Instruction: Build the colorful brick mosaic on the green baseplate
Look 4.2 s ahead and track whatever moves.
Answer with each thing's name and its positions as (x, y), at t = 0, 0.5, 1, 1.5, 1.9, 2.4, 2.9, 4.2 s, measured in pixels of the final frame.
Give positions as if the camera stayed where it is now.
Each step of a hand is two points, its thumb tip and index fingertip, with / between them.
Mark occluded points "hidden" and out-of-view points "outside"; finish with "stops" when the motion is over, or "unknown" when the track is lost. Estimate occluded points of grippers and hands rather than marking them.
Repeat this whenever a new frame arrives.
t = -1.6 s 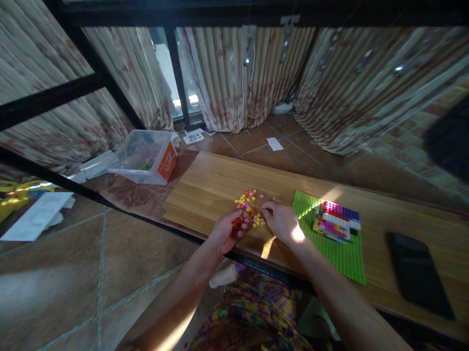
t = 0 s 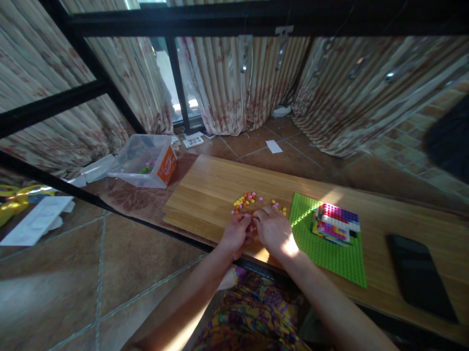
handful of orange bricks: (244, 225) (249, 223) (245, 221) (223, 232) (224, 231) (227, 232) (230, 230) (229, 226)
left hand: (255, 214)/(253, 222) (259, 209)/(255, 217) (249, 208)/(253, 214) (228, 220)/(231, 224) (228, 219)/(233, 223) (232, 221)/(237, 223) (234, 218)/(239, 223) (236, 215)/(238, 215)
right hand: (255, 217)/(255, 221) (265, 213)/(263, 213) (255, 217)/(252, 217) (241, 211)/(239, 209) (239, 213)/(239, 213) (248, 216)/(245, 214) (252, 205)/(246, 206) (252, 206)/(246, 203)

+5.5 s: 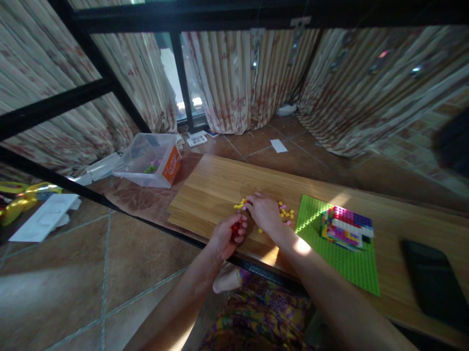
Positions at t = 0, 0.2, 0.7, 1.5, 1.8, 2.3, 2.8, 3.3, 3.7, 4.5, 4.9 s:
handful of orange bricks: (236, 229) (236, 229) (247, 231) (241, 229) (235, 231) (231, 227) (238, 227) (225, 219) hidden hidden hidden
pile of yellow and pink bricks: (262, 210) (262, 210) (262, 210) (262, 210) (262, 210) (262, 210) (262, 210) (262, 210) (259, 211) (264, 220) (265, 214)
left hand: (243, 216)/(245, 219) (242, 217)/(245, 220) (257, 216)/(251, 226) (250, 213)/(247, 222) (244, 216)/(244, 218) (237, 213)/(239, 220) (242, 213)/(247, 217) (231, 204)/(230, 212) (225, 183)/(226, 193) unknown
right hand: (246, 204)/(247, 206) (246, 202)/(248, 206) (255, 219)/(253, 223) (246, 222)/(240, 222) (240, 223)/(234, 225) (253, 197)/(251, 198) (254, 204)/(251, 204) (266, 199)/(261, 199) (264, 198)/(260, 199) (273, 197)/(268, 195) (276, 183)/(272, 184)

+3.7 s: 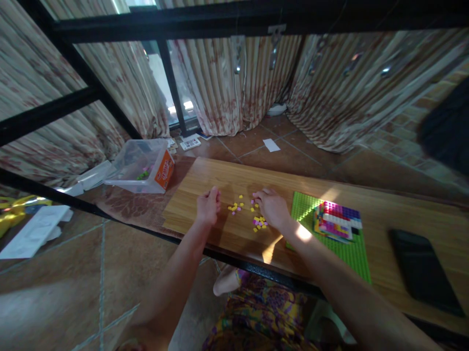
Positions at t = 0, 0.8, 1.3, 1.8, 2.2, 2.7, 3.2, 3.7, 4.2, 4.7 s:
handful of orange bricks: hidden hidden hidden hidden hidden hidden hidden (288, 275) (299, 270) (326, 256)
pile of yellow and pink bricks: (251, 211) (258, 219) (259, 214) stops
right hand: (258, 198)/(254, 199) (265, 196)/(261, 194) (268, 182)/(264, 183) (268, 192)/(264, 194) (306, 223)/(301, 220) (364, 235)/(358, 231) (351, 221)/(340, 221) (357, 221)/(359, 219) (350, 218)/(351, 214) (373, 245)/(360, 240)

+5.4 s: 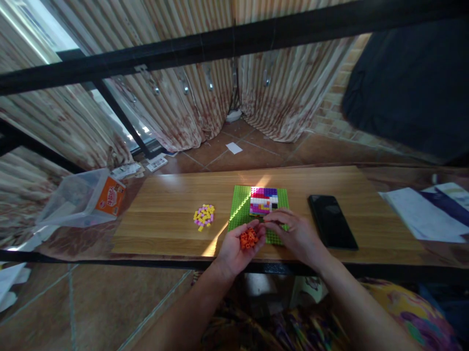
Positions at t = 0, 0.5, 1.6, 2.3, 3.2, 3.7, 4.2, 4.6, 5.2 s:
small orange brick: (262, 222) (269, 205) (270, 202) hidden hidden hidden hidden hidden hidden
small orange brick: hidden hidden hidden (264, 209) (270, 211) (271, 201) (270, 201) (270, 201) hidden
left hand: (249, 225)/(256, 222) (251, 236)/(256, 235) (252, 235)/(259, 234) (252, 222)/(259, 226) (254, 222)/(259, 231) (249, 226)/(255, 232) (250, 227)/(255, 232) (246, 224)/(255, 232) (249, 235)/(248, 236)
right hand: (268, 222)/(264, 223) (274, 205)/(270, 206) (273, 197)/(276, 196) (270, 212)/(264, 212) (270, 216)/(269, 213) (278, 204)/(273, 204) (272, 203)/(273, 201) (273, 203)/(273, 202) (251, 235)/(243, 234)

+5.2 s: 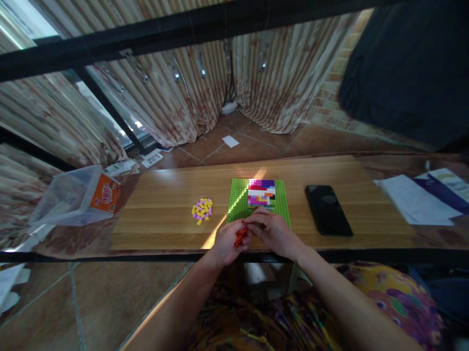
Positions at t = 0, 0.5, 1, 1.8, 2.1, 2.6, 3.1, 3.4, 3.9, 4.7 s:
small orange brick: hidden (246, 225) (261, 203) (272, 195) (272, 196) (272, 195) (272, 195) (272, 195) hidden hidden
left hand: (247, 227)/(246, 227) (245, 223)/(246, 228) (246, 221)/(253, 221) (246, 221)/(255, 221) (245, 219)/(256, 224) (240, 214)/(248, 229) (245, 216)/(251, 232) (247, 219)/(254, 227) (248, 220)/(255, 223) (249, 205)/(252, 203)
right hand: (250, 227)/(242, 226) (247, 225)/(241, 225) (264, 207)/(261, 209) (274, 193)/(276, 195) (274, 193)/(277, 196) (248, 230)/(240, 229) (251, 229)/(243, 231) (255, 217)/(246, 214) (267, 203)/(259, 198) (250, 198)/(247, 199)

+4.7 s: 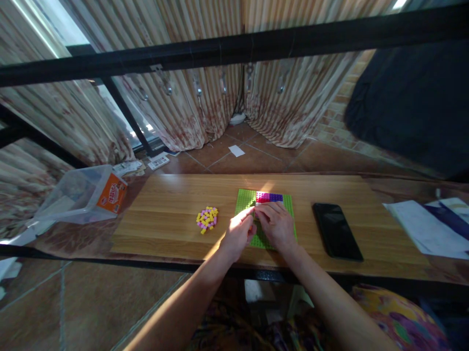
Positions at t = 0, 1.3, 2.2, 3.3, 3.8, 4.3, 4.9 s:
left hand: (257, 219)/(259, 217) (255, 219)/(257, 218) (251, 221)/(252, 230) (254, 219)/(258, 214) unknown
right hand: (258, 211)/(254, 212) (261, 217)/(255, 210) (256, 228)/(250, 224) (263, 208)/(260, 208) (260, 210)/(258, 212) (266, 211)/(261, 210) (264, 215)/(256, 208)

